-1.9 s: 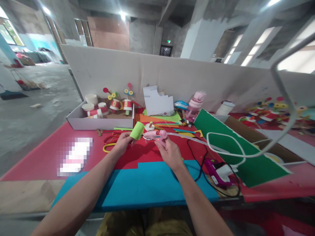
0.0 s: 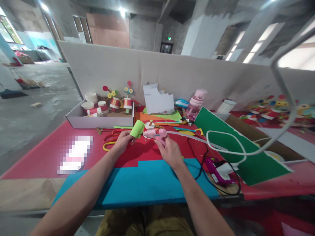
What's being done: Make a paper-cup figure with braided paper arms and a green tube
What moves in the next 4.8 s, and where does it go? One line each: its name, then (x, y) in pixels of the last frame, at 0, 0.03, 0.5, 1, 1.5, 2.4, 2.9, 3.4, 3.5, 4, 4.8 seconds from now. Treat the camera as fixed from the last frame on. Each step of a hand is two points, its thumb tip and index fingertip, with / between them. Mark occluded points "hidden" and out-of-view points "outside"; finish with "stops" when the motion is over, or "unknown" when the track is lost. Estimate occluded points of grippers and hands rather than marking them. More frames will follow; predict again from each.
green paper tube: (137, 129) (137, 129) (137, 129) (137, 129) (137, 129) (138, 129) (136, 128) (134, 127) (134, 127) (137, 131) (137, 136)
pink hot glue gun: (157, 134) (157, 134) (158, 130) (159, 130) (159, 129) (159, 128) (162, 126) (172, 138) (173, 138) (181, 144) (181, 144)
right hand: (157, 141)/(158, 136) (157, 141)/(158, 136) (158, 137)/(160, 131) (158, 137)/(160, 131) (158, 136)/(161, 130) (159, 135)/(161, 130) (161, 133)/(163, 130) (172, 139)/(173, 144) (174, 140)/(176, 145) (164, 126)/(161, 128) (144, 139)/(143, 137)

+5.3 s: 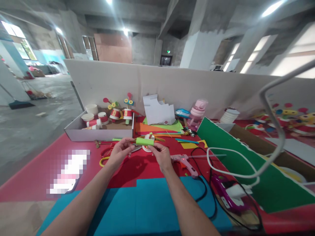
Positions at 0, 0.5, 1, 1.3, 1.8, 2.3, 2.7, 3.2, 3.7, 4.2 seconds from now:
green paper tube: (145, 142) (144, 144) (144, 145) (144, 145) (144, 146) (142, 147) (142, 144) (142, 146) (137, 143) (141, 145)
left hand: (135, 146)/(134, 141) (138, 147)/(138, 147) (138, 147)/(137, 147) (139, 147)/(137, 147) (138, 148)/(136, 151) (139, 147)/(137, 148) (138, 148)/(138, 146) (139, 149)/(138, 147) (133, 143)/(130, 150) (140, 150)/(138, 145)

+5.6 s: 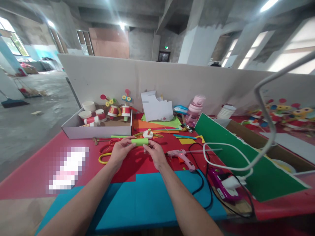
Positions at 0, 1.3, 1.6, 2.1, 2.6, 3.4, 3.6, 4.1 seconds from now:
green paper tube: (140, 142) (139, 144) (141, 147) (131, 139) (135, 143) (141, 141) stops
right hand: (143, 145)/(142, 141) (152, 138)/(145, 137) (147, 141)/(145, 142) (148, 141)/(145, 139) (142, 147)/(143, 143) (145, 143)/(144, 142) stops

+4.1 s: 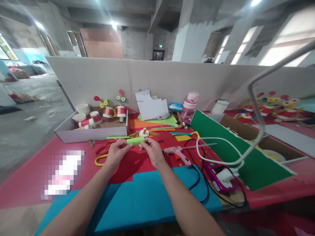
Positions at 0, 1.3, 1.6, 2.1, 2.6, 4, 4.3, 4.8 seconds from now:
green paper tube: (135, 141) (133, 153) (133, 154) (134, 154) (135, 154) (134, 146) (136, 143) (135, 141)
left hand: (132, 144)/(128, 148) (133, 145)/(133, 146) (133, 146)/(133, 147) (134, 149)/(136, 150) (138, 152)/(136, 154) (130, 141)/(129, 142) (126, 137)/(128, 143) (132, 143)/(130, 147)
right hand: (141, 142)/(140, 142) (136, 146)/(134, 148) (137, 147)/(134, 149) (137, 146)/(135, 149) (138, 145)/(136, 149) (141, 141)/(139, 144) (143, 139)/(142, 144) (144, 138)/(140, 142)

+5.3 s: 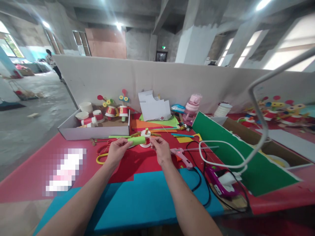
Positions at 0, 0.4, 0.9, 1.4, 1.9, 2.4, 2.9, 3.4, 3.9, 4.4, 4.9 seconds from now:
green paper tube: (137, 140) (139, 142) (137, 139) (139, 140) (135, 145) (135, 147) (135, 149) (133, 149) (134, 151) stops
pink hot glue gun: (179, 153) (179, 153) (179, 153) (179, 153) (179, 153) (179, 153) (179, 153) (179, 153) (175, 154) (178, 143) (167, 121)
left hand: (132, 142)/(130, 146) (134, 144)/(131, 148) (132, 142)/(132, 143) (128, 139)/(130, 138) (132, 147)/(132, 142) (135, 149)/(135, 144) (137, 152)/(137, 147) (136, 151)/(135, 146) (136, 153)/(136, 149) stops
right hand: (151, 136)/(150, 139) (142, 143)/(144, 146) (152, 136)/(148, 140) (143, 143)/(141, 141) (139, 146)/(138, 142) (140, 144)/(138, 141) (139, 145)/(137, 143) (171, 147)/(171, 148) (180, 158)/(179, 157) (179, 147)/(178, 145) (169, 126)/(168, 128)

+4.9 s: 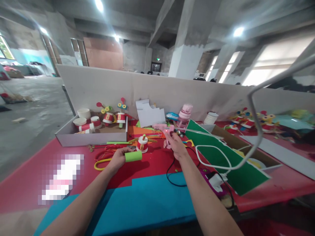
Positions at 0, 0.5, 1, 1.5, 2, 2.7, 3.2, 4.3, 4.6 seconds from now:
green paper tube: (133, 156) (133, 156) (133, 156) (134, 156) (134, 156) (134, 156) (134, 156) (134, 156) (128, 150)
pink hot glue gun: (165, 129) (159, 132) (159, 132) (159, 133) (158, 133) (158, 132) (159, 132) (171, 152) (168, 153)
left hand: (135, 158)/(135, 155) (135, 159)/(135, 154) (134, 158)/(135, 154) (134, 158)/(136, 154) (135, 158)/(136, 154) (135, 159)/(136, 154) (135, 159)/(136, 154) (134, 159)/(135, 155) (131, 152)/(129, 147)
right hand: (165, 132)/(164, 135) (159, 135)/(158, 135) (158, 136)/(158, 136) (158, 136)/(158, 137) (158, 135)/(159, 139) (158, 135)/(159, 138) (159, 136)/(159, 136) (171, 155)/(172, 158) (165, 145)/(168, 147)

